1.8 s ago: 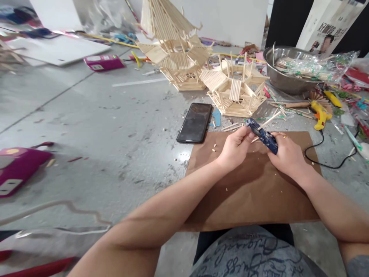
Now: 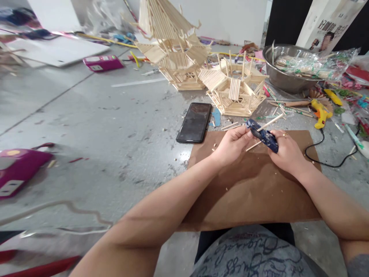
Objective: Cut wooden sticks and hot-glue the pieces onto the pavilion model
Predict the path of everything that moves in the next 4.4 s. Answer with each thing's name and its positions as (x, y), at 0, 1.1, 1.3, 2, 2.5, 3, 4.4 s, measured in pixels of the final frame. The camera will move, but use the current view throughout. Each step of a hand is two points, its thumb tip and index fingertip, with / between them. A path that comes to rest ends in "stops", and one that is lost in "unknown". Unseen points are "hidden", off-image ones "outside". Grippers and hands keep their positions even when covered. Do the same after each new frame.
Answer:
blue cutting pliers: (264, 135) (263, 136) (263, 137) (262, 136) (261, 136) (262, 135) (288, 132)
wooden stick: (268, 124) (267, 124) (268, 125) (267, 125) (265, 122) (267, 123) (262, 141)
left hand: (260, 133)/(255, 142) (259, 135)/(256, 141) (259, 136)/(256, 143) (259, 136)/(255, 144) (258, 133)/(255, 140) (258, 134)/(255, 140) (258, 144)/(252, 153)
right hand: (270, 147)/(267, 133) (270, 149)/(267, 131) (271, 149)/(265, 131) (271, 148)/(266, 134) (270, 148)/(268, 136) (270, 148)/(267, 131) (264, 144)/(261, 142)

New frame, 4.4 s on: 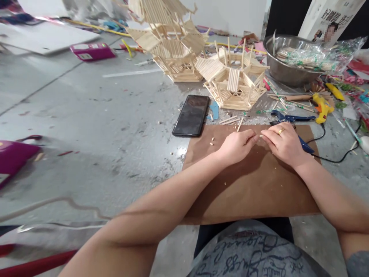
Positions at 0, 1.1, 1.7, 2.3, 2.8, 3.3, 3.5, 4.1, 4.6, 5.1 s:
wooden stick: (261, 135) (261, 136) (268, 133) (264, 139) (260, 139) (257, 143) (255, 140) stops
short wooden stick: (253, 140) (253, 140) (253, 140) (256, 142) (265, 135) (261, 137) (269, 140) (259, 140) stops
short wooden stick piece: hidden (254, 140) (252, 131) (254, 133) (258, 139) (255, 143) stops
left hand: (258, 138)/(251, 148) (256, 140)/(250, 148) (253, 134)/(255, 137) (256, 136)/(254, 141) (260, 145)/(258, 148) (261, 144)/(260, 146) (260, 138)/(257, 141) (257, 142)/(255, 146) (257, 143)/(258, 145) (260, 141)/(258, 145)
right hand: (263, 138)/(261, 136) (264, 139)/(263, 143) (269, 135)/(266, 133) (262, 140)/(263, 141) (264, 136)/(264, 136) (262, 139)/(254, 136) (266, 134)/(261, 133) (260, 140)/(257, 137) (259, 141)/(254, 137) (259, 139)/(254, 135)

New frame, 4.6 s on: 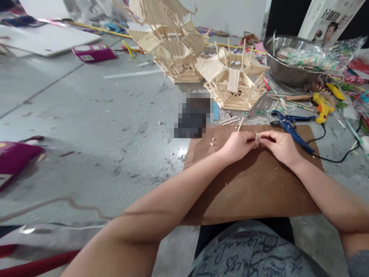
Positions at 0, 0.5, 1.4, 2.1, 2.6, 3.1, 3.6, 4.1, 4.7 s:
wooden stick: (258, 140) (255, 141) (239, 123) hidden hidden hidden hidden hidden hidden
short wooden stick: (259, 140) (257, 141) (240, 126) hidden hidden hidden hidden hidden hidden
short wooden stick piece: (256, 140) (253, 141) hidden (251, 130) (253, 134) (245, 130) (249, 132) stops
short wooden stick offcut: hidden hidden hidden hidden hidden (255, 124) (251, 132) (251, 133) (281, 98)
left hand: (257, 143)/(258, 145) (260, 141)/(259, 145) (232, 121)/(234, 122) (248, 132)/(250, 131) (251, 136)/(250, 138) (249, 129)/(252, 132) (248, 136)/(248, 142) stops
right hand: (259, 141)/(255, 137) (260, 140)/(254, 135) (260, 144)/(254, 144) (286, 103)/(282, 102) (276, 107)/(274, 110) (255, 121)/(256, 122) (251, 133)/(251, 135) (251, 133)/(252, 134) (282, 96)/(281, 96)

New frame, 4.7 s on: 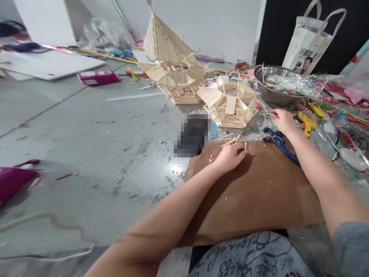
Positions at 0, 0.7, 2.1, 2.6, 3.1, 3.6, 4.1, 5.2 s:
short wooden stick piece: (245, 146) (247, 148) (250, 154) (250, 154) hidden hidden hidden hidden
long wooden stick: hidden hidden (258, 132) (256, 135) (256, 132) (211, 100) (215, 101) (235, 110)
left hand: (246, 152)/(243, 158) (245, 153)/(247, 155) (255, 156)/(252, 161) (255, 157)/(251, 165) (251, 156)/(250, 161) (234, 133)/(235, 136) (234, 134)/(235, 137) (242, 143)/(242, 146)
right hand: (272, 115)/(271, 114) (271, 111)/(269, 111) (251, 147)/(249, 150) (250, 151)/(246, 150) (251, 150)/(249, 149) (230, 230)/(212, 210) (243, 165)/(236, 155) (258, 161)/(251, 149)

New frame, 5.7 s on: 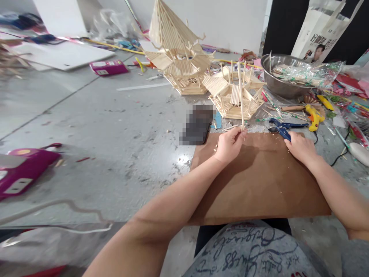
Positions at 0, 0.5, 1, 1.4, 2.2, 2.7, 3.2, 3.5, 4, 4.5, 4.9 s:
blue cutting pliers: (283, 130) (257, 143) (254, 146) (254, 146) (253, 142) (257, 131) stops
long wooden stick: (241, 97) (235, 90) (242, 96) (246, 97) (250, 77) (264, 108) (277, 123) (270, 134) (270, 134) (286, 124) (265, 138)
left hand: (244, 133)/(245, 138) (243, 130)/(243, 135) (246, 134)/(245, 138) (247, 134)/(247, 138) (250, 119)/(251, 121) (269, 133)/(266, 138) (265, 152)/(259, 157) (260, 160)/(254, 164) (261, 161)/(254, 164) (267, 148)/(259, 155) (253, 153)/(260, 157)
right hand: (287, 140)/(290, 136) (263, 156)/(263, 149) (270, 156)/(260, 143) (293, 123)/(292, 119) (256, 143)/(256, 139) (269, 127)/(264, 125) (262, 146)/(263, 150) (260, 154)/(261, 158) (260, 154)/(261, 159) (265, 145)/(267, 148) (259, 155)/(259, 159)

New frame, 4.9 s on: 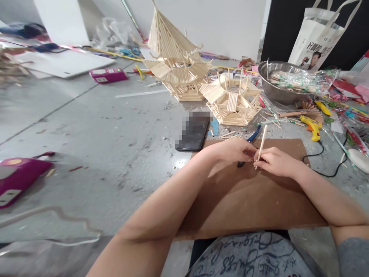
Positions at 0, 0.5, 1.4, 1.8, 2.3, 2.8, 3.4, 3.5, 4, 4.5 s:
blue cutting pliers: (254, 139) (254, 139) (252, 153) (259, 137) (283, 112) (278, 126) (269, 128) (266, 131) (261, 134) (261, 135)
long wooden stick: (262, 145) (274, 139) (254, 105) (211, 55) (265, 102) (278, 124) (257, 98) (260, 101) (274, 112) (275, 114)
left hand: (249, 161)/(257, 165) (258, 161)/(258, 161) (258, 132)/(255, 136) (234, 106)/(235, 110) (260, 137)/(256, 142) (268, 152)/(264, 158) (245, 130)/(245, 137) (245, 131)/(245, 138) (249, 134)/(248, 139) (248, 134)/(247, 139)
right hand: (256, 163)/(256, 167) (257, 157)/(257, 161) (259, 164)/(263, 156) (269, 145)/(272, 143) (293, 119)/(286, 131) (278, 136)/(262, 131) (272, 142)/(270, 123) (270, 145)/(268, 125) (267, 148)/(263, 129) (267, 148)/(264, 130)

